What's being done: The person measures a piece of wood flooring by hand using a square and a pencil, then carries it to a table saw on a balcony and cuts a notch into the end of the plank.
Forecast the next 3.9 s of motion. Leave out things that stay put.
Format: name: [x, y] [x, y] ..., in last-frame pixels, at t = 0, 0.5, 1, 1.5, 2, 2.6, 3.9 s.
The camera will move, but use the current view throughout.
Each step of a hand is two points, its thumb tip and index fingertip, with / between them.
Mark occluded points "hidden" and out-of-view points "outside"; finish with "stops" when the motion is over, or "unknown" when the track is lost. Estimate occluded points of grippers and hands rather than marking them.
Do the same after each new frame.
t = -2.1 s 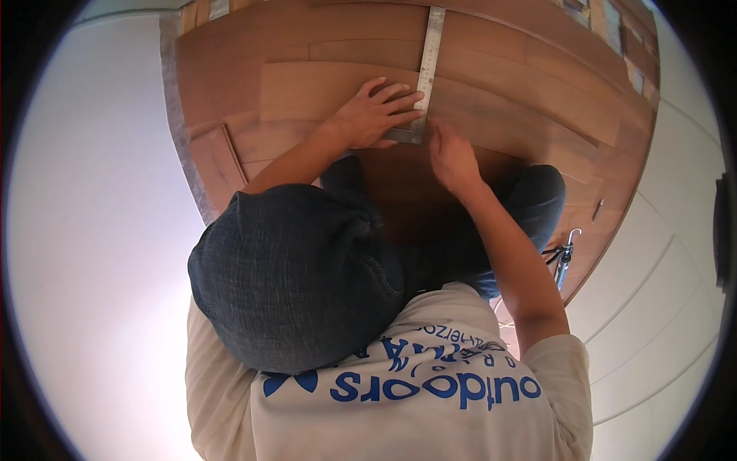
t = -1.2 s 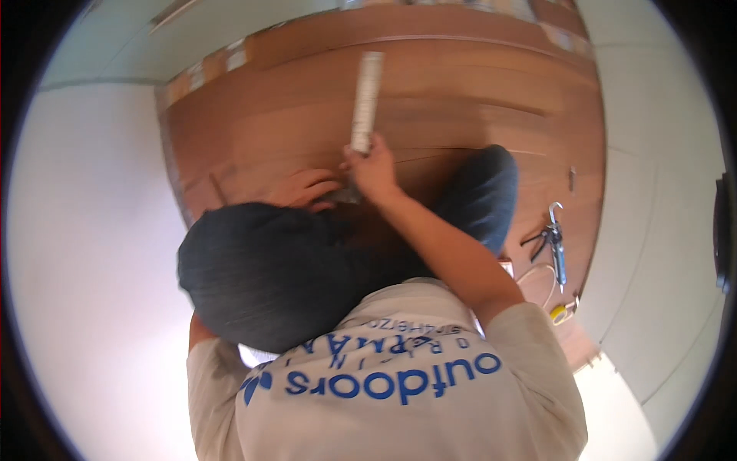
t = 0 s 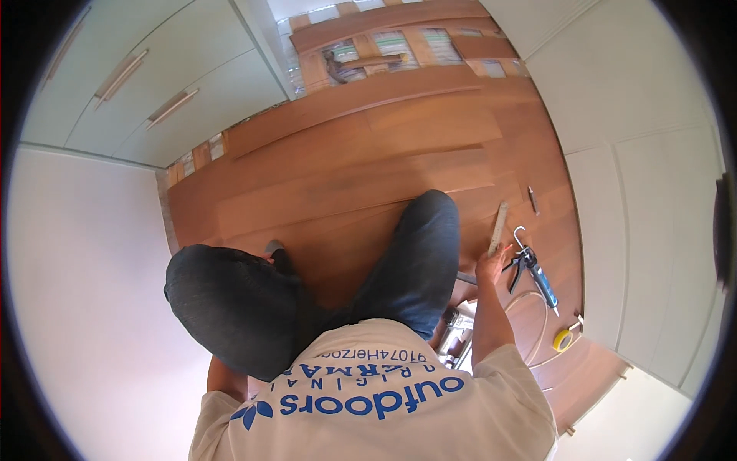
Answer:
right hand: [487, 253]/[503, 242] [479, 255]/[493, 240] [475, 254]/[487, 238] [484, 259]/[502, 247] [484, 257]/[496, 246] [482, 257]/[496, 246] [455, 207]/[452, 196]

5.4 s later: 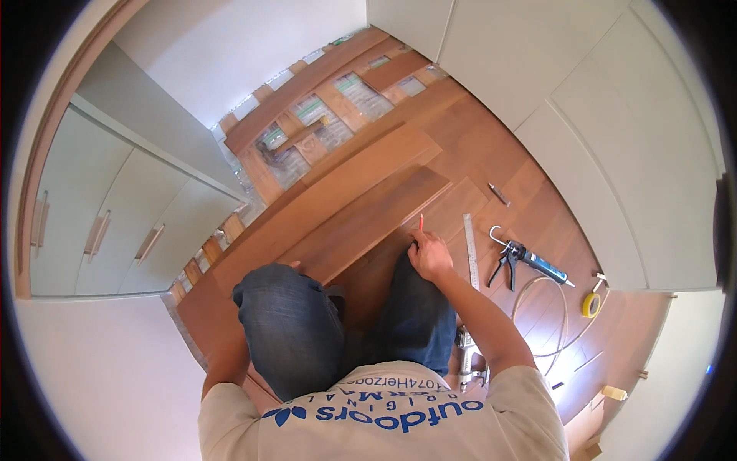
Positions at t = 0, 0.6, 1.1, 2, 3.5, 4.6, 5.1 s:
red pencil: [420, 225] [401, 223] [430, 221] [471, 232] stops
brown grooved flooring plank: [328, 248] [307, 186] [327, 165] [343, 148] [345, 142] [337, 146] [337, 148]
left hand: [308, 292]/[293, 277] [313, 209]/[300, 174] [335, 186]/[325, 159] [347, 161]/[339, 140] [347, 160]/[339, 131] stops
right hand: [416, 245]/[414, 234] [397, 246]/[396, 233] [419, 241]/[419, 227] [458, 248]/[459, 236] stops

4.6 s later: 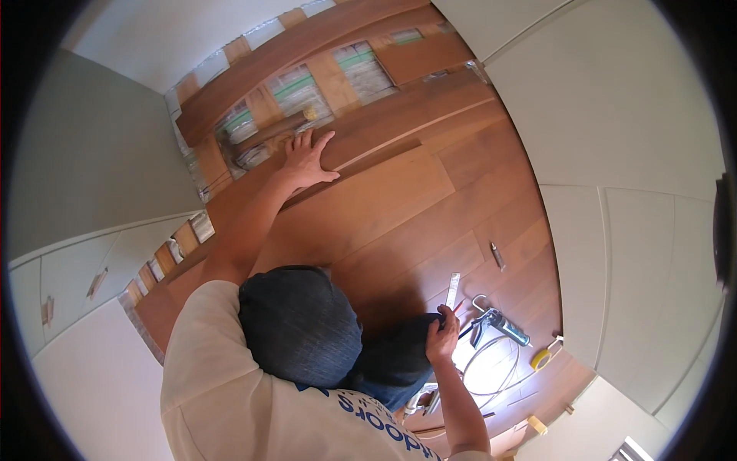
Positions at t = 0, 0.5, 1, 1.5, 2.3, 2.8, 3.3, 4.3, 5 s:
red pencil: [457, 307] [456, 306] [456, 307] [456, 307] [457, 309] [423, 289] [436, 302] [459, 328] outside
brown grooved flooring plank: [322, 150] [322, 152] [319, 154] [320, 154] [336, 213] [330, 261] [254, 257] [307, 220] [523, 376]
left hand: [334, 176]/[331, 132] [333, 176]/[331, 132] [333, 177]/[332, 133] [335, 176]/[333, 129] [313, 258]/[317, 207] [306, 297]/[314, 255] [266, 277]/[261, 242] [286, 243]/[281, 227] [482, 438]/[488, 384]
right hand: [438, 322]/[443, 309] [438, 321]/[441, 308] [438, 321]/[442, 307] [438, 321]/[442, 307] [431, 321]/[443, 308] [391, 292]/[410, 273] [440, 327]/[459, 315] [426, 334]/[447, 325] outside

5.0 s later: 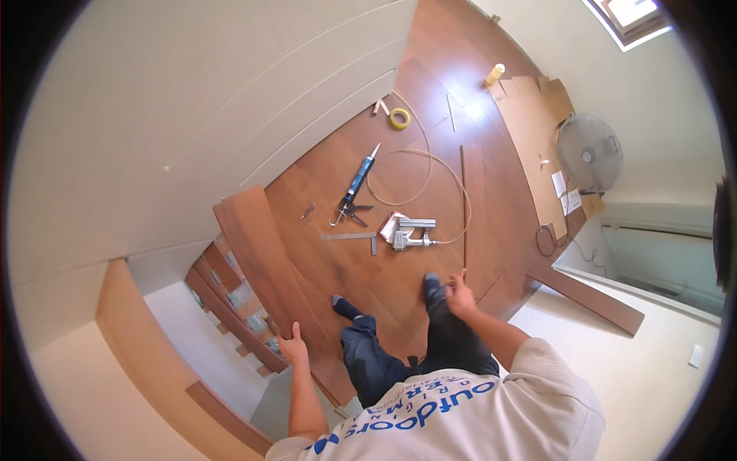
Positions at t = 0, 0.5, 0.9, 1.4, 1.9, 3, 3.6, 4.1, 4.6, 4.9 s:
red pencil: [463, 277] [579, 217] hidden hidden hidden hidden hidden hidden hidden hidden
brown grooved flooring plank: [288, 305] [404, 247] [501, 123] [497, 10] outside outside [170, 8] [111, 63] [78, 127] [69, 156]
left hand: [297, 323]/[280, 327] [402, 280]/[384, 280] [503, 118]/[497, 147] [494, 2]/[496, 24] outside outside [169, 4]/outside [109, 59]/[121, 51] [74, 121]/[85, 114] [64, 158]/[75, 146]
right hand: [448, 287]/[452, 277] [568, 220]/[570, 214] [589, 182]/[587, 184] [580, 75]/[579, 78] outside outside [148, 3]/[147, 5] [138, 24]/[134, 29] unknown

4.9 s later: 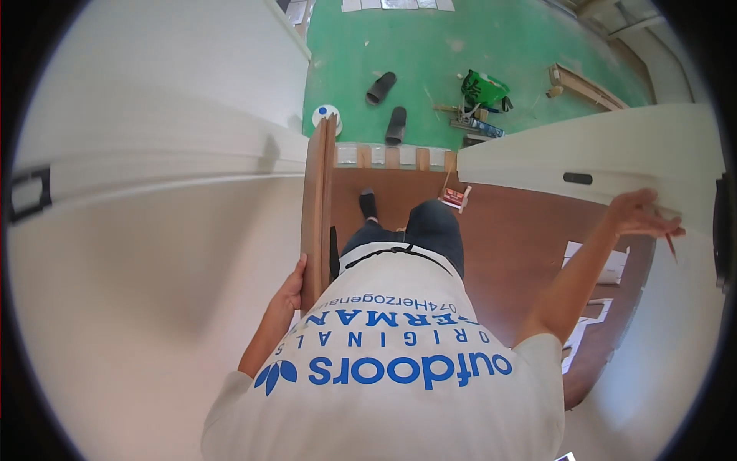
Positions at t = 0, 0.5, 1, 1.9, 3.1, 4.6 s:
brown grooved flooring plank: [316, 248] [320, 174] [353, 130] [358, 113] [325, 31] outside
left hand: [302, 252]/[324, 266] [306, 176]/[326, 199] [343, 119]/[354, 149] [352, 98]/[360, 132] [313, 26]/[325, 50] outside
right hand: [651, 184]/[677, 214] [650, 189]/[676, 218] [650, 191]/[674, 223] [652, 196]/[678, 226] [665, 281]/[665, 300] [519, 73]/[512, 73]

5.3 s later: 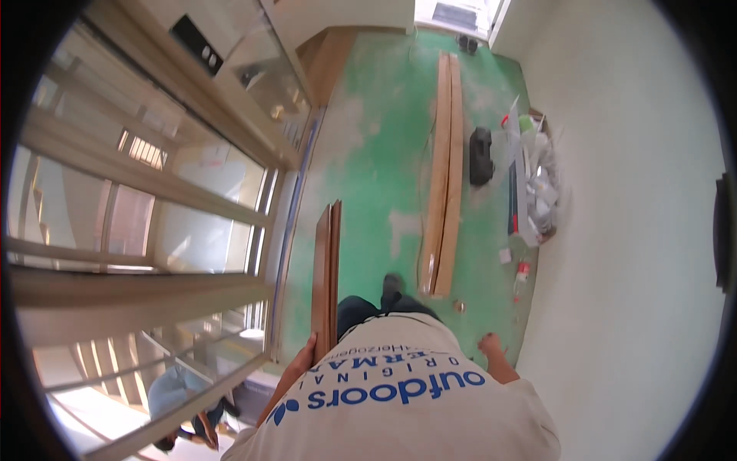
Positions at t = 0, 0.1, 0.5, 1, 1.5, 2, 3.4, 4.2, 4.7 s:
brown grooved flooring plank: [324, 311] [302, 295] [299, 133] [348, 38] [381, 0] outside outside outside outside
left hand: [312, 336]/[323, 340] [295, 314]/[304, 322] [287, 133]/[301, 157] [334, 32]/[336, 48] outside/[380, 6] outside outside outside outside
right hand: [479, 336]/[478, 337] [458, 298]/[459, 299] [441, 177]/[446, 187] [444, 112]/[445, 120] [453, 43]/[452, 48] [475, 27]/[476, 31] outside outside outside

